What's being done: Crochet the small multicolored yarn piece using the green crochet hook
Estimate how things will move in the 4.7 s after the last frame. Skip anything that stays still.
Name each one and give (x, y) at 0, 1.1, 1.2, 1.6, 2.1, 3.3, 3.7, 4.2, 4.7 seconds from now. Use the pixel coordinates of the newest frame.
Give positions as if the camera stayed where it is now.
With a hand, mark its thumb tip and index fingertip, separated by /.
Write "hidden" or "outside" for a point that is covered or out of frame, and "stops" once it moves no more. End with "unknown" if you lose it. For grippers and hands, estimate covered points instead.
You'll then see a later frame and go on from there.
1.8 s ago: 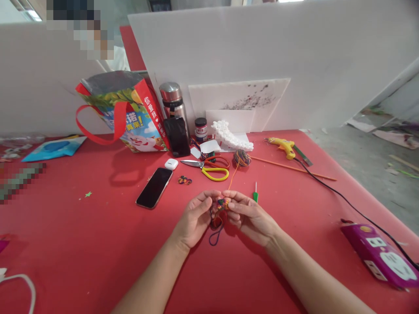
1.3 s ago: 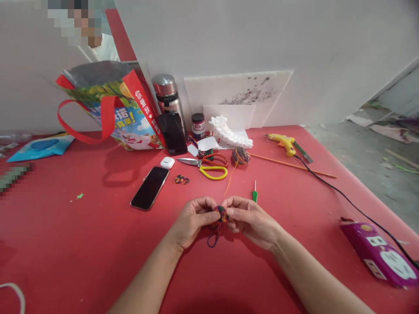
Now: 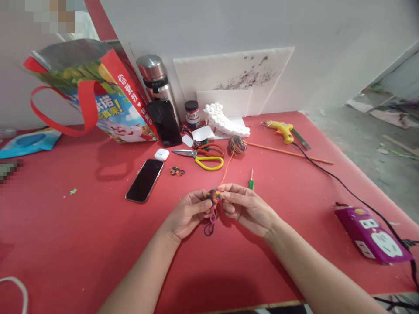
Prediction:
small multicolored crochet piece: (215, 197) (218, 193) (225, 190) (222, 193) (223, 199) (219, 198) (218, 199) (219, 200) (219, 203)
left hand: (215, 202)/(211, 201) (212, 192)/(212, 202) (213, 192)/(210, 194) (228, 201)/(214, 187) (223, 207)/(219, 198) (224, 205)/(215, 198) (222, 205)/(216, 197) (217, 202)/(212, 200) (223, 208)/(217, 203)
right hand: (222, 195)/(218, 191) (221, 194)/(222, 190) (226, 189)/(226, 187) (221, 194)/(225, 192) (229, 199)/(223, 199) (225, 190)/(225, 195) (230, 193)/(228, 177) (232, 185)/(233, 176) (222, 202)/(224, 201)

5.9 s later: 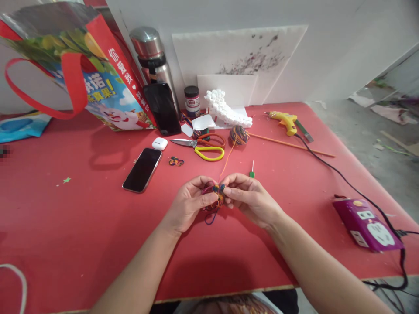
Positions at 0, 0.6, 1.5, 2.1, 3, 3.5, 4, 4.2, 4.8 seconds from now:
small multicolored crochet piece: (219, 193) (219, 198) (218, 189) (216, 186) (218, 192) (218, 193) (217, 188) (213, 182) (219, 183)
left hand: (220, 194)/(214, 187) (226, 200)/(215, 196) (220, 193)/(214, 185) (216, 188)/(213, 180) (217, 190)/(212, 190) (220, 194)/(213, 192) (217, 189)/(211, 187) (215, 184)/(207, 182) (217, 186)/(212, 184)
right hand: (223, 190)/(224, 187) (218, 198)/(223, 197) (224, 191)/(225, 186) (218, 192)/(220, 188) (221, 191)/(222, 189) (220, 190)/(222, 190) (217, 193)/(215, 183) (220, 186)/(224, 178) (218, 190)/(217, 180)

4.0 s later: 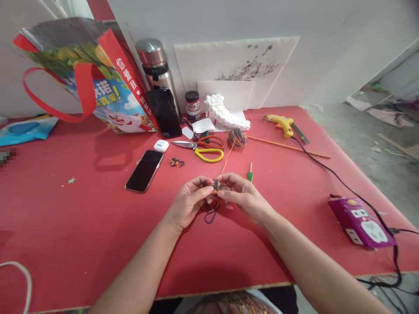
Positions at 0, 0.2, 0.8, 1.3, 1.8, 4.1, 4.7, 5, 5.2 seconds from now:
small multicolored crochet piece: (217, 187) (213, 181) (218, 182) (221, 181) (218, 186) (202, 186) (217, 190) stops
left hand: (217, 187)/(211, 186) (214, 183)/(207, 181) (217, 185)/(212, 183) (217, 186)/(214, 185) (212, 180)/(214, 178) (214, 187)/(208, 186) (215, 189)/(216, 190) (218, 190)/(223, 189) (217, 189)/(220, 192)
right hand: (216, 192)/(215, 182) (220, 185)/(223, 178) (218, 189)/(216, 180) (223, 179)/(223, 188) (221, 182)/(225, 198) (225, 187)/(224, 189) (222, 192)/(220, 182) (227, 186)/(226, 184) (229, 185)/(226, 180)

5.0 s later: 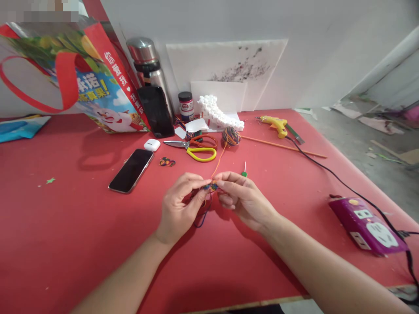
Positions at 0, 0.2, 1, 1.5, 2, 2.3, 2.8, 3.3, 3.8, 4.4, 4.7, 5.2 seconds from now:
small multicolored crochet piece: (210, 187) (207, 189) (205, 191) (202, 192) (201, 190) (198, 194) (173, 181) (161, 169) (135, 162) (192, 186) (202, 193) (207, 196)
left hand: (206, 189)/(212, 187) (206, 188)/(209, 191) (211, 188)/(205, 191) (208, 185)/(203, 189) (210, 192)/(200, 187) (217, 198)/(209, 195) (185, 177)/(183, 176) (169, 164)/(165, 163) (131, 159)/(124, 156) (204, 184)/(206, 177) (216, 195)/(216, 192) (218, 192)/(211, 196)
right hand: (215, 182)/(215, 182) (218, 182)/(216, 178) (214, 183)/(214, 185) (215, 182)/(218, 187) (214, 184)/(221, 188) (212, 186)/(220, 191) (205, 208)/(198, 172) (264, 171)/(256, 180) (327, 175)/(325, 192) (220, 179)/(230, 192) (213, 190)/(216, 192) (216, 191)/(224, 195)

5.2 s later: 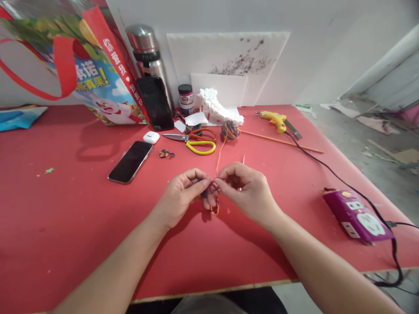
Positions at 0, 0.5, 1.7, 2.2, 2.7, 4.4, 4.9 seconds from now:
small multicolored crochet piece: (205, 186) (202, 190) (192, 188) (214, 139) hidden hidden outside
multicolored yarn ball: (230, 131) (230, 131) (230, 131) (230, 131) (224, 125) (234, 132) (234, 132)
left hand: (216, 181)/(209, 186) (217, 187)/(208, 190) (211, 189)/(201, 193) (221, 141)/(223, 145) (216, 126)/(219, 128) unknown
right hand: (214, 181)/(222, 185) (225, 180)/(225, 183) (231, 194)/(226, 204) (229, 164)/(228, 146) (223, 141)/(227, 121) (248, 141)/(247, 153) outside/(134, 222)

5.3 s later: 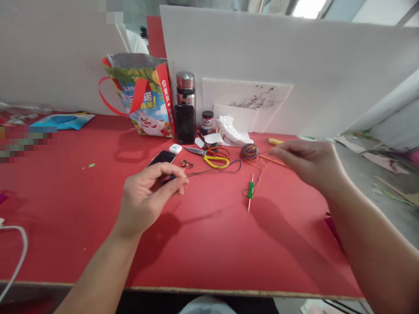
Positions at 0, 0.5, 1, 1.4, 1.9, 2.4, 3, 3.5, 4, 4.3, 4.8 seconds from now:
small multicolored crochet piece: (169, 179) (200, 168) (199, 173) (204, 173) (204, 174) (209, 178) (212, 186) (213, 189) (217, 193) (221, 197) (219, 196)
left hand: (183, 176)/(181, 179) (213, 169)/(209, 169) (207, 174)/(206, 169) (211, 177)/(206, 174) (213, 179)/(207, 178) (218, 182)/(217, 178) (228, 185)/(219, 191) (228, 190)/(221, 194) (231, 196)/(226, 196) (229, 193)/(231, 195) (227, 198)/(225, 203)
right hand: (270, 150)/(272, 160) (249, 161)/(243, 148) (232, 189)/(237, 192) (248, 180)/(248, 175) (276, 158)/(276, 152) (221, 188)/(222, 193) (230, 180)/(230, 189) (236, 179)/(236, 187) (243, 170)/(245, 176) (238, 173)/(241, 180) (235, 174)/(239, 182)

